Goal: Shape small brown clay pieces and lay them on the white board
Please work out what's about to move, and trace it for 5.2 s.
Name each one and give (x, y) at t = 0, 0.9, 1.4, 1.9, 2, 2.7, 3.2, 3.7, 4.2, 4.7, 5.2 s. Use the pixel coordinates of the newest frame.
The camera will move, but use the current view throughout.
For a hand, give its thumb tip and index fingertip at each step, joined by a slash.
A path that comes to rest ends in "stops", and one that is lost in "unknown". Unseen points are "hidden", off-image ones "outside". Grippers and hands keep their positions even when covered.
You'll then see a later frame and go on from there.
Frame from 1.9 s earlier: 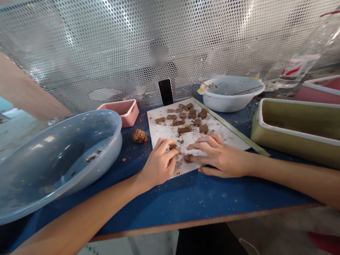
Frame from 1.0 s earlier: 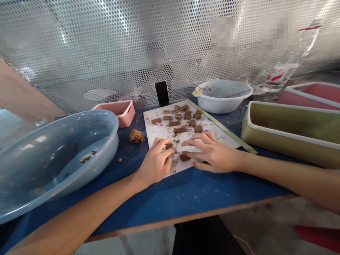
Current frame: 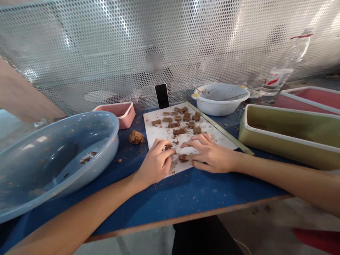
right hand: (193, 163)/(183, 160) (194, 163)/(182, 159) (195, 162)/(183, 158) (195, 161)/(184, 155) (194, 167)/(181, 159) (194, 163)/(187, 157) (194, 157)/(194, 154) (185, 161)/(183, 157) (184, 161)/(181, 157) (187, 158)/(183, 157) (183, 162)/(188, 154)

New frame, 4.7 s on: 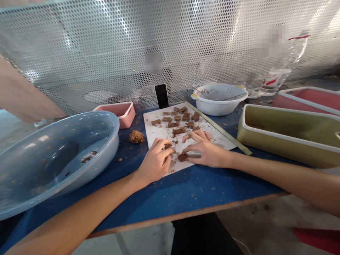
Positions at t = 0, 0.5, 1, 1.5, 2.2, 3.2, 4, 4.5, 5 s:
small brown clay lump: (183, 157) (182, 157) (183, 154) (183, 154) (183, 155) (187, 157) (188, 146) (185, 148) (181, 150)
left hand: (168, 153)/(175, 156) (167, 153)/(175, 155) (168, 153)/(175, 155) (168, 153)/(175, 155) (168, 153)/(176, 155) (168, 153)/(176, 155) (176, 146)/(173, 138) (183, 127)/(188, 142) (191, 135)/(188, 138)
right hand: (186, 157)/(182, 156) (182, 161)/(187, 153) (184, 159)/(183, 154) (182, 160)/(181, 155) (184, 158)/(182, 154) (189, 156)/(183, 148) (188, 146)/(187, 136) (189, 147)/(183, 138) (199, 138)/(193, 123)

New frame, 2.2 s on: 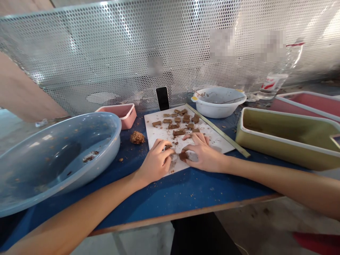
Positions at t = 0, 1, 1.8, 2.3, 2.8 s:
small brown clay lump: (183, 156) (187, 158) (188, 147) (185, 149) (181, 151)
left hand: (168, 154)/(176, 156) (169, 154)/(176, 156) (176, 147)/(174, 139) (183, 129)/(188, 143) (191, 137)/(188, 139)
right hand: (184, 159)/(182, 155) (188, 157)/(182, 149) (187, 147)/(187, 137) (188, 148)/(183, 139) (198, 139)/(193, 125)

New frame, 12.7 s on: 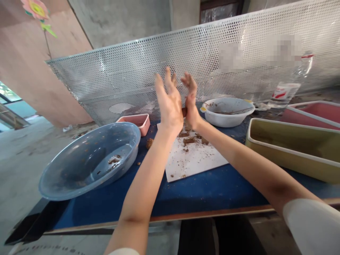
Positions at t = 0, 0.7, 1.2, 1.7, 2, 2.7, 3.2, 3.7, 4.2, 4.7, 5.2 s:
small brown clay lump: (184, 112) (181, 111) (183, 139) (183, 150) (185, 152) (191, 149) (191, 148) (188, 149) (179, 150) (177, 146) (176, 146)
left hand: (149, 75)/(162, 65) (159, 78)/(181, 69) (183, 121)/(190, 129) (179, 134)/(186, 135) (185, 137)/(188, 137) (194, 147)/(191, 153) (192, 142)/(184, 156) (190, 138)/(188, 154) (182, 132)/(183, 149) (177, 133)/(178, 151) (173, 132)/(177, 148)

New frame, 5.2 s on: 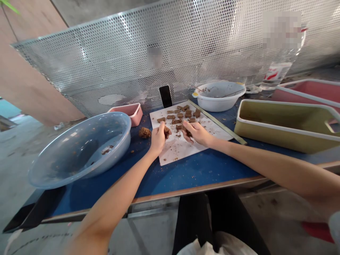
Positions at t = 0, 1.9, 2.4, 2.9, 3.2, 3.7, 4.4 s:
small brown clay lump: (167, 132) hidden (183, 130) (176, 132) (175, 128) (175, 131) (178, 134)
right hand: (182, 120)/(188, 136) (181, 121)/(185, 137) (175, 140)/(178, 131) (175, 136)/(178, 135) (178, 127)/(174, 125) (178, 129)/(176, 137) (182, 119)/(168, 132)

